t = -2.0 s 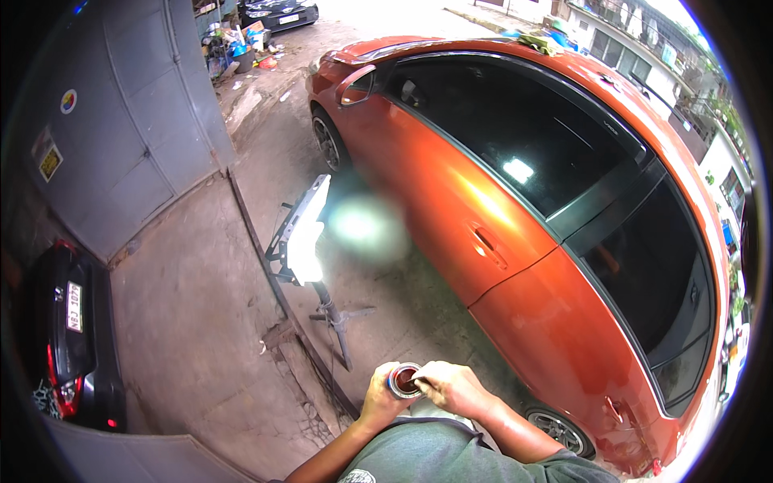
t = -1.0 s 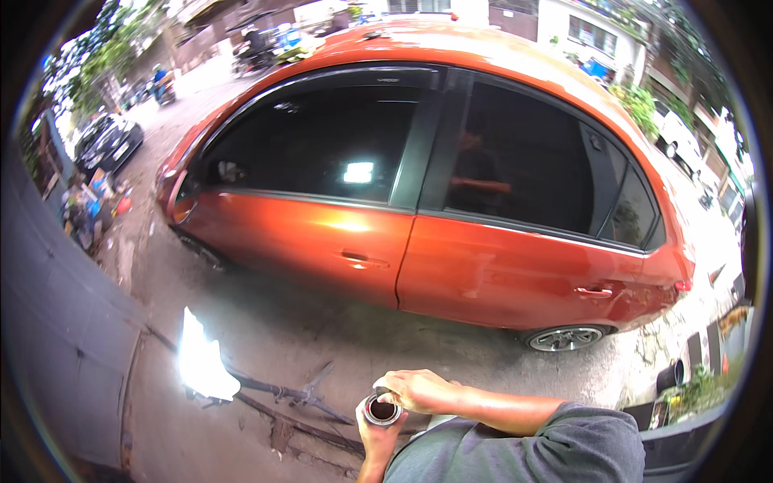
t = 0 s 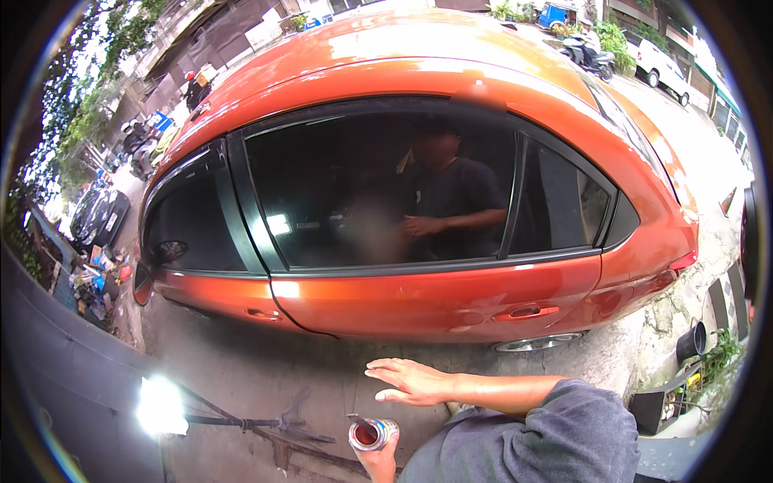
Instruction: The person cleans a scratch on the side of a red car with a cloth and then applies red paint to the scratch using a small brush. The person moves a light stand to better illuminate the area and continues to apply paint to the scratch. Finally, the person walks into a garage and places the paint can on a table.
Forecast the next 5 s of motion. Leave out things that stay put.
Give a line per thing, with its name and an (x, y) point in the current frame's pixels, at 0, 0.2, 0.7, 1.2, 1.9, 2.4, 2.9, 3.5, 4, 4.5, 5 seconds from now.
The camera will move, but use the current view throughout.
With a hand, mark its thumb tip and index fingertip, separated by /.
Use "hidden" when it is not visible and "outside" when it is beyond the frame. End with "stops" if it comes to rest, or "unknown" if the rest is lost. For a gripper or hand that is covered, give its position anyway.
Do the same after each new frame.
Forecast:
small blue and yellow paint can: (371, 435) (401, 436) (484, 429) (578, 286) (584, 184) (580, 184) (581, 185) (575, 190) (583, 195) (543, 340) (467, 474)
flat metal stirring stick: (360, 423) (396, 421) (498, 437) (603, 271) (597, 130) (579, 121) (572, 122) (581, 119) (593, 135) (565, 325) outside
left hand: (399, 434)/(366, 421) (431, 437)/(395, 428) (507, 427)/(473, 424) (586, 296)/(571, 273) (596, 203)/(571, 180) (597, 199)/(567, 179) (600, 196)/(569, 177) (594, 200)/(565, 183) (598, 210)/(572, 186) (562, 339)/(530, 337) (484, 466)/(448, 482)
right hand: (382, 398)/(373, 368) (407, 429)/(391, 398) (505, 441)/(499, 435) (606, 273)/(606, 264) (599, 99)/(592, 106) (583, 79)/(570, 81) (579, 80)/(562, 78) (583, 80)/(572, 87) (594, 104)/(585, 110) (569, 319)/(561, 314) outside

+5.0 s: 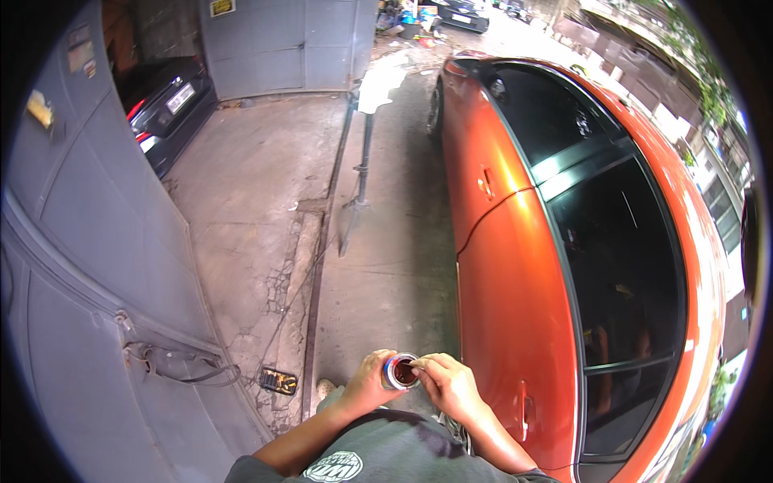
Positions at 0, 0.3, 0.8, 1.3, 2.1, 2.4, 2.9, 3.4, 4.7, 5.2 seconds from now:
small blue and yellow paint can: (400, 372) (340, 353) (287, 291) (270, 210) (228, 148) (227, 139) (262, 106) (294, 96) (300, 94) (302, 98)
flat metal stirring stick: (412, 366) (340, 341) (280, 267) (270, 174) (235, 115) (228, 134) (264, 101) (298, 94) (305, 92) (307, 96)
left hand: (405, 388)/(393, 355) (350, 370)/(330, 334) (300, 309)/(279, 276) (285, 219)/(266, 200) (238, 154)/(230, 143) (234, 146)/(229, 135) (264, 112)/(264, 104) (293, 103)/(297, 94) (299, 100)/(304, 94) (299, 105)/(306, 94)
right hand: (419, 377)/(418, 368) (346, 347)/(345, 338) (286, 275)/(285, 267) (274, 181)/(275, 176) (235, 117)/(241, 115) (315, 129)/(322, 133) (373, 144)/(377, 151) (366, 157)/(371, 159) (360, 169)/(370, 168) (368, 166)/(373, 169)

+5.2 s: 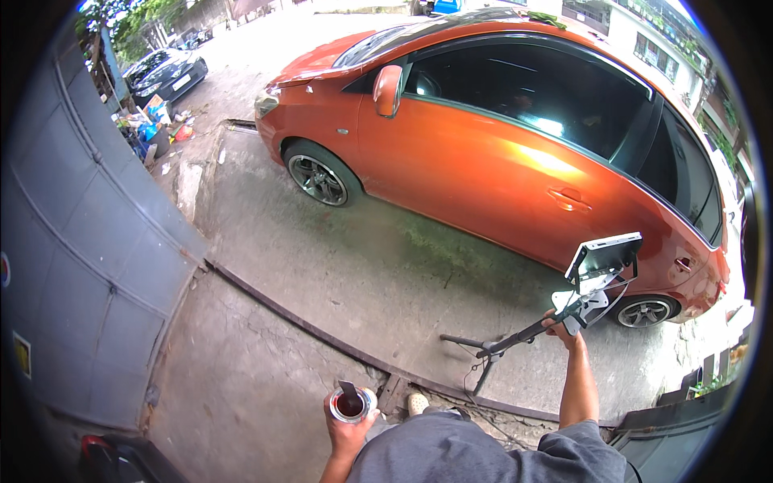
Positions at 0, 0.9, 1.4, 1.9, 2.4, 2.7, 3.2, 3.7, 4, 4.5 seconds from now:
small blue and yellow paint can: (351, 405) (357, 400) (355, 403) (340, 389) (314, 404) (306, 411) (299, 408) stops
flat metal stirring stick: (348, 391) (354, 388) (354, 391) (344, 376) (312, 399) (290, 416) (278, 417) (288, 418) (290, 420) (281, 421)
left hand: (378, 415)/(343, 393) (381, 411)/(348, 390) (378, 412)/(350, 394) (360, 407)/(337, 378) (321, 421)/(309, 389) (313, 423)/(301, 394) (307, 421)/(292, 391) (308, 423)/(291, 394) unknown
right hand: (544, 324)/(546, 319) (549, 319)/(555, 312) (550, 336)/(562, 328) (489, 437)/(491, 439) (317, 414)/(331, 395) (290, 424)/(297, 419) (281, 427)/(281, 420) stops

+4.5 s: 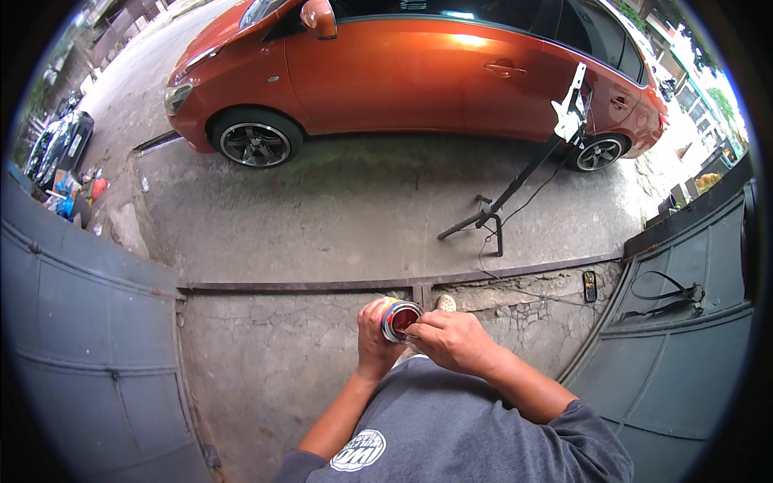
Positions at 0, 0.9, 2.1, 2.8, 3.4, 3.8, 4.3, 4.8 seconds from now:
small blue and yellow paint can: (400, 320) (394, 314) (411, 345) (409, 345) (414, 342) (415, 337) (407, 336) (403, 335)
flat metal stirring stick: (407, 331) (436, 301) (450, 324) (451, 324) (442, 327) (425, 330) (412, 331) (414, 330)
left hand: (413, 331)/(389, 304) (404, 329)/(379, 300) (423, 363)/(409, 325) (423, 366)/(408, 324) (419, 358)/(408, 320) (421, 350)/(405, 317) (419, 349)/(400, 317) (418, 351)/(396, 318)
right hand: (417, 340)/(414, 330) (474, 287)/(468, 288) (488, 294)/(482, 299) (488, 294)/(483, 299) (453, 325)/(454, 319) (427, 337)/(429, 330) (421, 342)/(423, 335) (417, 344)/(419, 322)

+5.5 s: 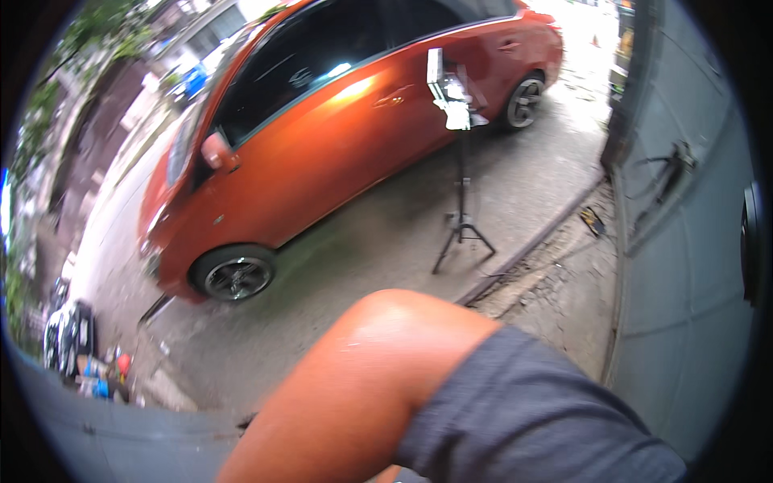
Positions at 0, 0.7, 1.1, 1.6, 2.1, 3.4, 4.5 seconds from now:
small blue and yellow paint can: (399, 385) (393, 384) (398, 377) (402, 373) (398, 378) (520, 259) (483, 242)
flat metal stirring stick: (392, 378) (389, 374) (394, 366) (400, 363) (396, 368) (512, 249) (469, 238)
left hand: (421, 395)/(389, 378) (419, 392)/(385, 375) (423, 387)/(388, 367) (426, 384)/(392, 363) (423, 387)/(389, 369) (541, 265)/(507, 252) (503, 233)/(473, 235)
right hand: outside (274, 456)/(276, 442) (528, 324)/(534, 327) (543, 368)/(542, 370) (532, 353)/(538, 358) (611, 302)/(614, 306) (456, 172)/(445, 168)

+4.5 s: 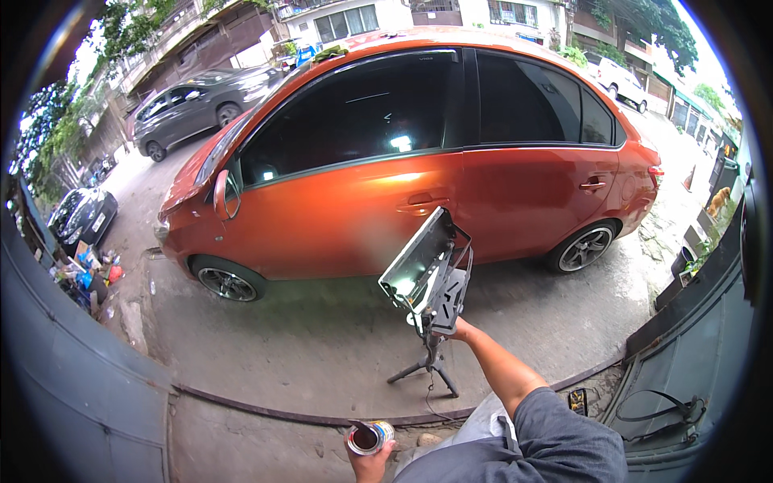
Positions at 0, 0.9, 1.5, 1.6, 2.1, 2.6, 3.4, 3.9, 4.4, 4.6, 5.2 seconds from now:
small blue and yellow paint can: (370, 437) (370, 433) (367, 443) (366, 441) (371, 439) (405, 416) (575, 256) (591, 229) (569, 183) (555, 164) (549, 151)
flat metal stirring stick: (360, 426) (353, 424) (348, 436) (349, 433) (355, 431) (400, 408) (576, 245) (602, 217) (583, 164) (569, 144) (555, 128)
work light on tripod stand: (435, 307) (398, 292) (374, 297) (379, 293) (377, 291) (386, 285) stops
left hand: (395, 442)/(367, 425) (393, 436)/(358, 422) (387, 444)/(355, 433) (389, 443)/(355, 431) (396, 442)/(363, 430) (425, 424)/(393, 409) (586, 271)/(568, 239) (600, 245)/(574, 218) (534, 267)/(532, 276) (514, 226)/(514, 230) (402, 164)/(383, 171)
right hand: (434, 331)/(430, 318) (390, 326)/(396, 316) (382, 327)/(379, 318) (385, 322)/(382, 311) (379, 325)/(383, 308) (450, 356)/(452, 340) (580, 275)/(571, 246) (591, 243)/(587, 228) (568, 198)/(563, 177) (555, 179)/(548, 158) (554, 164)/(542, 146)

